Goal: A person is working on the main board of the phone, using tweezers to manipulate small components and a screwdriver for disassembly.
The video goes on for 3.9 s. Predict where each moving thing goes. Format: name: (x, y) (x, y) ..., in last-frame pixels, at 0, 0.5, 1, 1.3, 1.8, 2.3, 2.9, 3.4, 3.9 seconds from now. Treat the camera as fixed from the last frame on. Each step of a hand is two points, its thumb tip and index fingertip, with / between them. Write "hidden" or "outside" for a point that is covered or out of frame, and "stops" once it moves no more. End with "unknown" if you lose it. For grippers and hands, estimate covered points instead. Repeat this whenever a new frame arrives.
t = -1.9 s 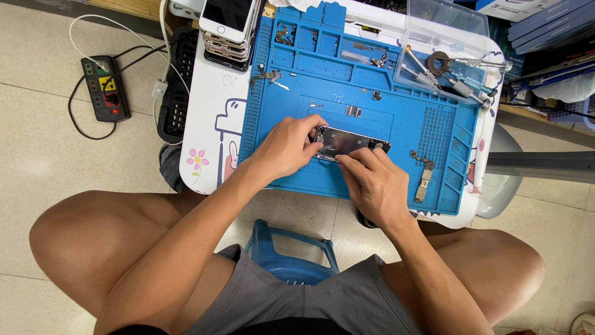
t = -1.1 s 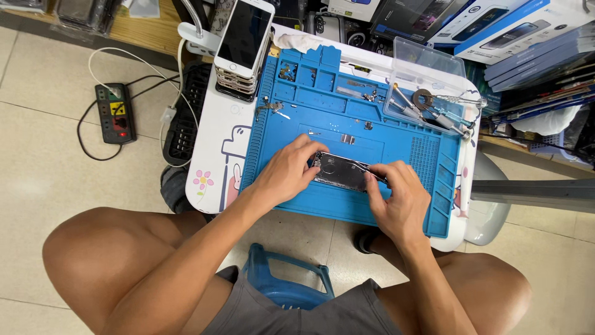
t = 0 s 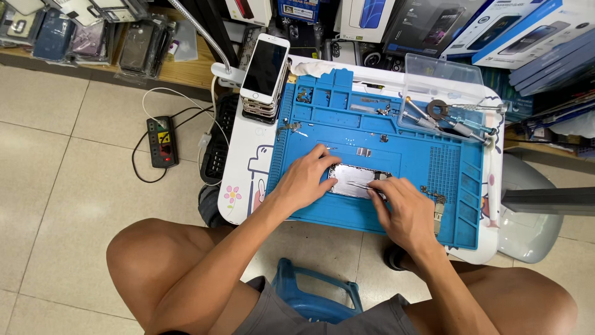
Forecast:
curved metal tweezers: (364, 188) (389, 175) (385, 171) (378, 172) (376, 173) (401, 169) (382, 177) (369, 184) (360, 188)
small black flex component: (296, 126) hidden hidden hidden hidden (332, 130) (363, 174) (354, 172) (345, 181)
left hand: (333, 180)/(339, 163) (289, 127)/(288, 132) (294, 137)/(290, 132) (291, 134)/(290, 132) (289, 132)/(289, 132) (332, 136)/(332, 135) (367, 182)/(370, 179) (349, 173)/(355, 176) (339, 182)/(345, 181)
right hand: (372, 190)/(369, 187) (392, 177)/(391, 175) (390, 173)/(388, 170) (386, 176)/(383, 174) (383, 175)/(381, 174) (392, 174)/(392, 166) (367, 177)/(364, 178) (363, 182)/(361, 175) (353, 187)/(352, 183)

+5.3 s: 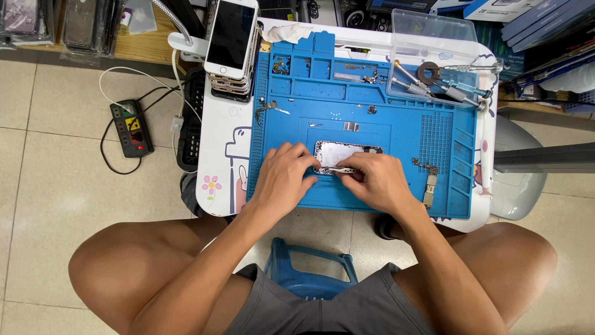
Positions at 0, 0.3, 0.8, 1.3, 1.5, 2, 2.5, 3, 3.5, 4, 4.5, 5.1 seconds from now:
open phone housing: (348, 158) (348, 158) (348, 158) (348, 158) (348, 158) (348, 158) (348, 158) (348, 158) (348, 162) (353, 169) stops
curved metal tweezers: (341, 170) (342, 171) (340, 168) (339, 169) (339, 170) (341, 166) (381, 151) (416, 148) (408, 152) (344, 180) (333, 179) (334, 179)
small black flex component: (322, 168) (321, 169) (320, 168) (321, 169) (321, 170) (323, 167) (363, 148) (399, 142) stops
left hand: (313, 179)/(316, 168) (318, 172)/(317, 164) (316, 173)/(317, 166) (316, 175)/(317, 169) (317, 175)/(316, 169) (316, 177)/(317, 166) (315, 177)/(317, 174) (313, 177)/(321, 159) (316, 177)/(320, 140) (314, 178)/(325, 156) (314, 177)/(324, 161) (314, 176)/(324, 161)
right hand: (344, 174)/(338, 169) (344, 178)/(340, 170) (342, 174)/(339, 165) (341, 174)/(335, 167) (340, 175)/(334, 168) (343, 170)/(336, 163) (380, 154)/(373, 149) (416, 150)/(411, 147) (399, 157)/(411, 145) (352, 183)/(349, 177) (344, 183)/(342, 178) (345, 182)/(342, 178)

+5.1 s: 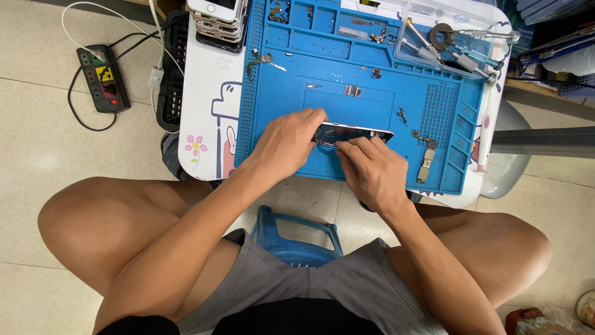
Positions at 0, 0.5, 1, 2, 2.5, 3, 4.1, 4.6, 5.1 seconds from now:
open phone housing: (352, 137) (352, 136) (351, 135) (345, 126) stops
curved metal tweezers: (331, 145) (329, 145) (329, 145) (417, 121) (411, 113) (339, 137) (332, 140) (342, 138) (365, 131)
small black flex component: (402, 115) (402, 115) (402, 115) (402, 115) (398, 104) (324, 135) (322, 139) stops
left hand: (309, 142)/(321, 126) (310, 143)/(323, 124) (309, 144)/(322, 121) (310, 144)/(319, 103) (305, 144)/(320, 110) (308, 136)/(305, 133) (320, 138)/(311, 140) stops
right hand: (342, 149)/(339, 145) (343, 147)/(339, 145) (344, 148)/(337, 144) (422, 121)/(422, 119) (424, 116)/(417, 114) (351, 141)/(347, 143) (345, 144)/(342, 147) (354, 141)/(351, 140) (379, 134)/(374, 132)

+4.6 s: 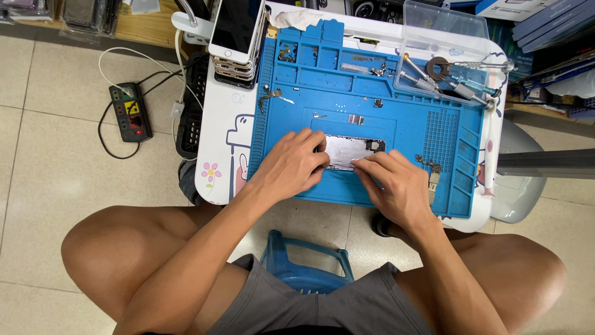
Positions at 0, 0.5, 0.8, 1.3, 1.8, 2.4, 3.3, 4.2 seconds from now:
curved metal tweezers: (348, 165) (369, 157) (353, 169) (350, 168) (346, 169) (340, 168) (336, 168) (333, 168)
right hand: (359, 167)/(356, 167) (382, 160)/(378, 159) (364, 173)/(360, 173) (361, 170)/(358, 172) (360, 169)/(356, 172) (354, 168)/(351, 171) (351, 170)/(346, 172) (349, 171)/(346, 172)

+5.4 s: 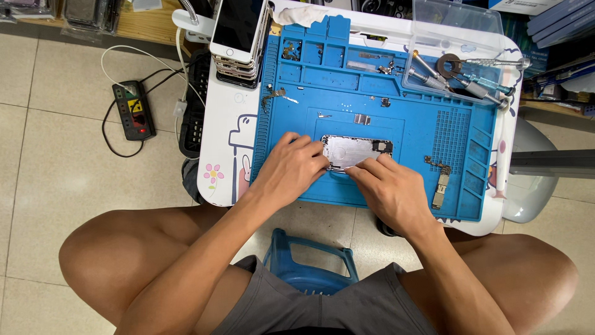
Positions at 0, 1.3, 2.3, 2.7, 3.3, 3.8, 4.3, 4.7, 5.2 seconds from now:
open phone housing: (357, 154) (360, 161) (361, 165) (363, 163) (373, 155) (371, 159) (374, 160) (376, 184) (385, 196)
curved metal tweezers: (339, 168) (339, 173) (402, 162) (386, 166) (416, 178) (409, 182) (428, 177) (416, 168) (403, 162)
left hand: (326, 167)/(322, 167) (327, 174)/(338, 143) (326, 168)/(337, 151) (329, 163)/(341, 152) (343, 151)/(348, 143) (341, 154)/(346, 148) (349, 154)/(352, 139) (352, 171)/(361, 152) (360, 182)/(373, 159)
right hand: (355, 172)/(351, 175) (360, 180)/(352, 179) (380, 167)/(392, 144) (380, 161)/(380, 156) (406, 161)/(399, 163) (400, 166)/(394, 166) (402, 163)/(399, 164) (379, 168)/(391, 160) (370, 175)/(391, 166)

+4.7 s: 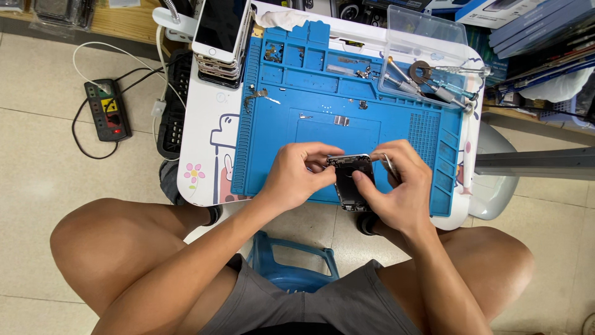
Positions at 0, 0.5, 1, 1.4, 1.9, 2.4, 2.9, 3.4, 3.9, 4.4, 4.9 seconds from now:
open phone housing: (353, 181) (362, 193) (363, 192) (363, 193) (367, 192) (370, 190) (362, 194) (362, 194) (357, 202) (357, 200) (354, 205)
curved metal tweezers: (390, 166) (379, 160) (384, 162) (378, 164) (379, 163) (388, 167) (387, 166) (388, 169) (390, 178) (398, 173) (381, 171)
left hand: (331, 169)/(339, 151) (339, 180)/(350, 158) (345, 173)/(355, 158) (346, 173)/(358, 162) (350, 172)/(364, 161) (355, 169)/(367, 149) (352, 173)/(361, 160) (349, 175)/(364, 166) (350, 182)/(367, 170) (353, 179)/(360, 172) (351, 181)/(360, 175)
right hand: (356, 166)/(367, 158) (348, 173)/(367, 164) (352, 172)/(372, 165) (351, 174)/(368, 166) (355, 172)/(369, 164) (363, 169)/(377, 168) (359, 170)/(374, 168) (358, 172)/(376, 174) (358, 179)/(377, 184) (358, 172)/(377, 172) (355, 182)/(359, 173)

